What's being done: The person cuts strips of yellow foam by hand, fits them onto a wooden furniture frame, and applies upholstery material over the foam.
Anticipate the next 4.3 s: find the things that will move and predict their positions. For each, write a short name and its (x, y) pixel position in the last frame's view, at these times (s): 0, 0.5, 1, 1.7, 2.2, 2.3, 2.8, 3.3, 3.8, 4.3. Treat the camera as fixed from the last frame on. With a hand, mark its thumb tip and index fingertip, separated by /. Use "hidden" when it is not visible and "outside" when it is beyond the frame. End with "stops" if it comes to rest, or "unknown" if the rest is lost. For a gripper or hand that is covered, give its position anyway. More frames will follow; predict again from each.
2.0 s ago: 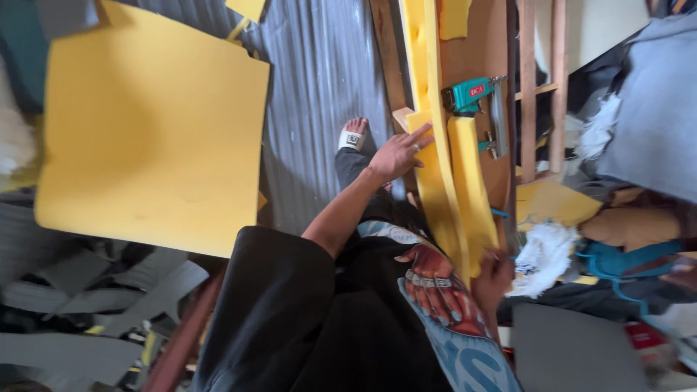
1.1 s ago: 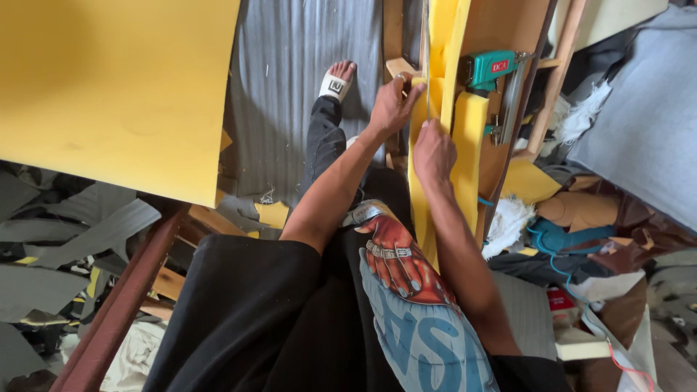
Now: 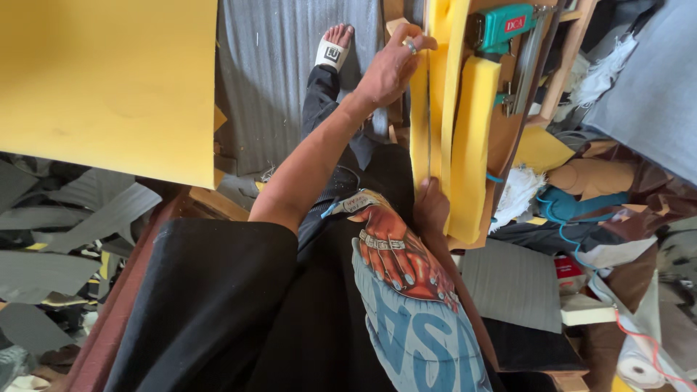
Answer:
long metal saw blade: (428, 114) (424, 96) (429, 143) (419, 135) (410, 114) (411, 110) (409, 152) (419, 153) (429, 155) (442, 157)
wide yellow foam strip: (421, 125) (418, 118) (421, 129) (411, 132) (406, 125) (407, 122) (409, 140) (408, 136) (408, 133) (396, 138)
left hand: (418, 57)/(431, 46) (407, 60)/(427, 44) (387, 58)/(433, 37) (395, 112)/(430, 112) (398, 99)/(414, 91) (398, 101)/(415, 90) (389, 95)/(414, 91) unknown
right hand: (425, 180)/(426, 182) (422, 146)/(425, 147) (429, 190)/(429, 191) (420, 163)/(423, 165) (409, 143)/(412, 144) (409, 138)/(412, 139) (413, 200)/(413, 205) (411, 194)/(411, 195) (417, 250)/(420, 248) (440, 218)/(440, 219)

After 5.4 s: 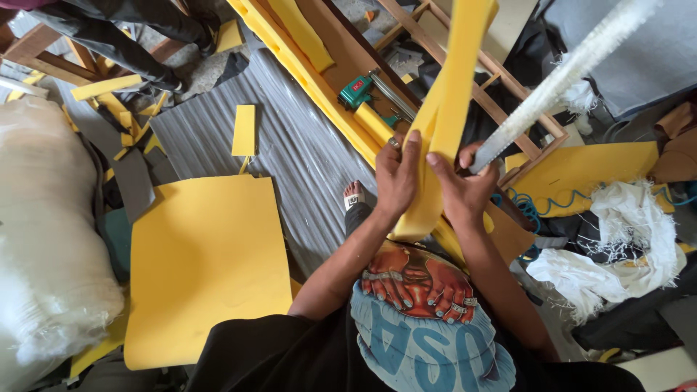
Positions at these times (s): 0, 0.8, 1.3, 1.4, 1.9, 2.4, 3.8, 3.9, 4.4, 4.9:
long metal saw blade: (561, 82) (538, 85) (575, 129) (560, 108) (574, 152) (564, 103) (546, 169) (544, 138) (537, 134) (537, 130)
wide yellow foam strip: (449, 103) (434, 99) (493, 138) (500, 126) (465, 95) (449, 89) (437, 105) (433, 122) (431, 115) (432, 113)
thin yellow foam offcut: (427, 109) (382, 65) (385, 92) (382, 62) (390, 76) (424, 58) (383, 100) (386, 93) (388, 101) (386, 93)
left hand: (415, 136)/(424, 145) (403, 113)/(410, 121) (399, 115)/(406, 127) (402, 114)/(407, 124) (409, 121)/(412, 133) (420, 133)/(420, 145) (404, 124)/(406, 150) (402, 123)/(404, 148) (410, 142)/(410, 157) (404, 133)/(407, 140)
right hand: (435, 155)/(464, 162) (418, 171)/(448, 168) (422, 166)/(444, 156) (416, 168)/(438, 160) (423, 160)/(451, 159) (423, 156)/(450, 160) (412, 173)/(439, 175) stops

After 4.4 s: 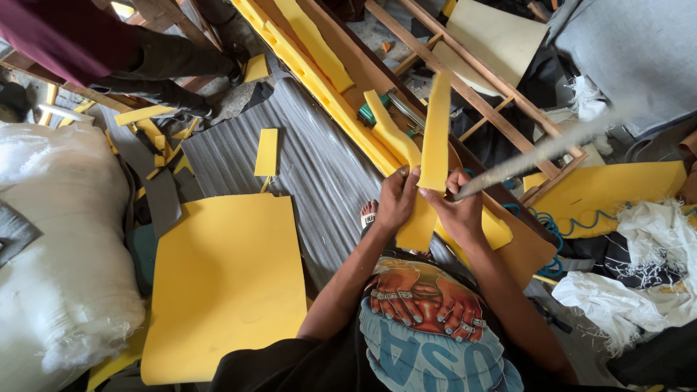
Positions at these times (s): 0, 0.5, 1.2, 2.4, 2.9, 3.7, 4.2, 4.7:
long metal saw blade: (542, 154) (543, 150) (555, 190) (486, 151) (485, 158) hidden hidden (411, 231)
wide yellow foam strip: (436, 142) (437, 140) (440, 115) (423, 151) (433, 158) (427, 123) (365, 199) (365, 221)
thin yellow foam offcut: (392, 131) (389, 124) (381, 121) (376, 120) (384, 122) (192, 314) (273, 286) (273, 286)
left hand: (417, 168)/(419, 183) (409, 160)/(414, 167) (405, 163)/(410, 178) (405, 172)/(404, 187) (392, 173)/(399, 183) (218, 313)/(220, 325) (335, 199)/(356, 184) (339, 188)/(343, 190)
right hand: (424, 191)/(453, 194) (420, 194)/(448, 194) (424, 190)/(449, 196) (416, 195)/(439, 199) (425, 194)/(443, 201) (433, 174)/(447, 139) (446, 220)/(450, 202) (472, 220)/(473, 208)

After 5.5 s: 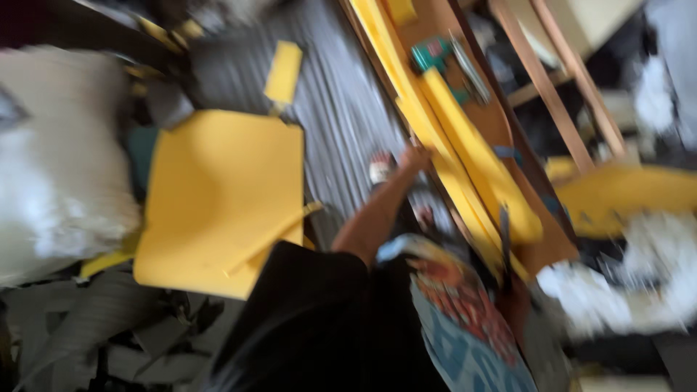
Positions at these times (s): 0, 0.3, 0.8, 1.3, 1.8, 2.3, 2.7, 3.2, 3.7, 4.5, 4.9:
long metal saw blade: (505, 245) (484, 241) (504, 218) (519, 213) (527, 224) (524, 237) (530, 242) (532, 241) (537, 244) (537, 238) (528, 240)
wide yellow foam strip: (455, 191) (435, 190) (431, 179) (421, 176) (419, 176) (425, 186) (428, 191) (428, 185) (434, 195) stops
left hand: (443, 147)/(433, 142) (414, 148)/(407, 154) (405, 128)/(398, 133) (383, 127)/(379, 125) (380, 130)/(376, 129) (393, 137)/(390, 141) (398, 141)/(381, 132) (403, 139)/(379, 103) (403, 142)/(389, 112) (418, 128)/(414, 110) (429, 151)/(419, 124)
right hand: (504, 269)/(500, 259) (485, 277)/(484, 264) (478, 256)/(480, 244) (478, 250)/(485, 241) (476, 252)/(484, 249) (477, 261)/(486, 262) (481, 269)/(490, 267) (483, 269)/(490, 267) (486, 272)/(492, 271) (481, 267)/(487, 265) (476, 266)/(483, 263)

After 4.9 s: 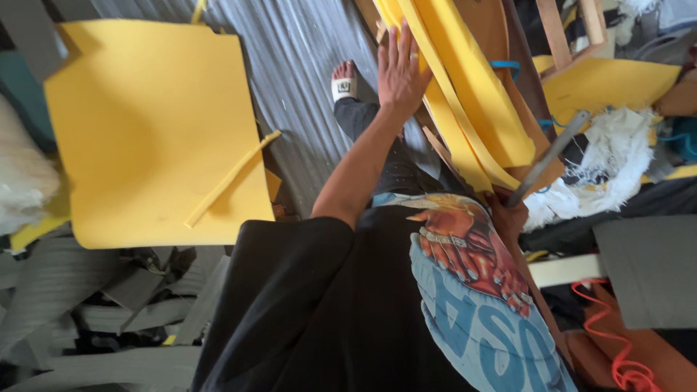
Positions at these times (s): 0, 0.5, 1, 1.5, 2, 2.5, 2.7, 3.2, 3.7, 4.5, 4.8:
long metal saw blade: (548, 158) (550, 153) (546, 142) (540, 139) (526, 155) (506, 168) (504, 164) (502, 180) (507, 177) (504, 52) outside
wide yellow foam strip: (444, 118) (457, 123) (454, 123) (452, 108) (501, 157) (529, 183) (529, 184) (521, 183) (500, 157) (492, 96) (492, 96)
left hand: (431, 66)/(415, 28) (454, 94)/(440, 49) (449, 129)/(439, 82) (440, 159)/(452, 125) (432, 183)/(455, 159) (429, 190)/(452, 175) (429, 197)/(449, 182) (426, 196)/(446, 182) (427, 190)/(450, 173) (303, 125)/(293, 113) (305, 123)/(300, 120)
right hand: (489, 192)/(496, 186) (487, 185)/(492, 179) (483, 178)/(489, 173) (483, 175)/(489, 171) (472, 188)/(479, 184) (458, 195)/(465, 192) (458, 193)/(463, 190) (456, 198)/(457, 200) (458, 187)/(459, 190) (503, 108)/(504, 114) (502, 73)/(496, 74)

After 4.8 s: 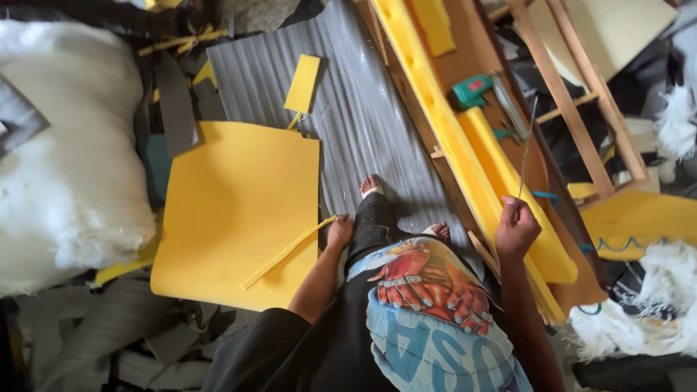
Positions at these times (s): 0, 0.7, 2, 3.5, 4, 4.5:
long metal saw blade: (528, 147) (518, 37) (467, 20) (473, 64) (474, 40) (487, 102)
left hand: (353, 212)/(349, 209) (344, 209)/(340, 205) outside unknown
right hand: (511, 198)/(507, 198) (507, 103)/(509, 102) (474, 66)/(475, 79) (477, 111)/(475, 123) (476, 82)/(478, 94) (494, 147)/(495, 157)

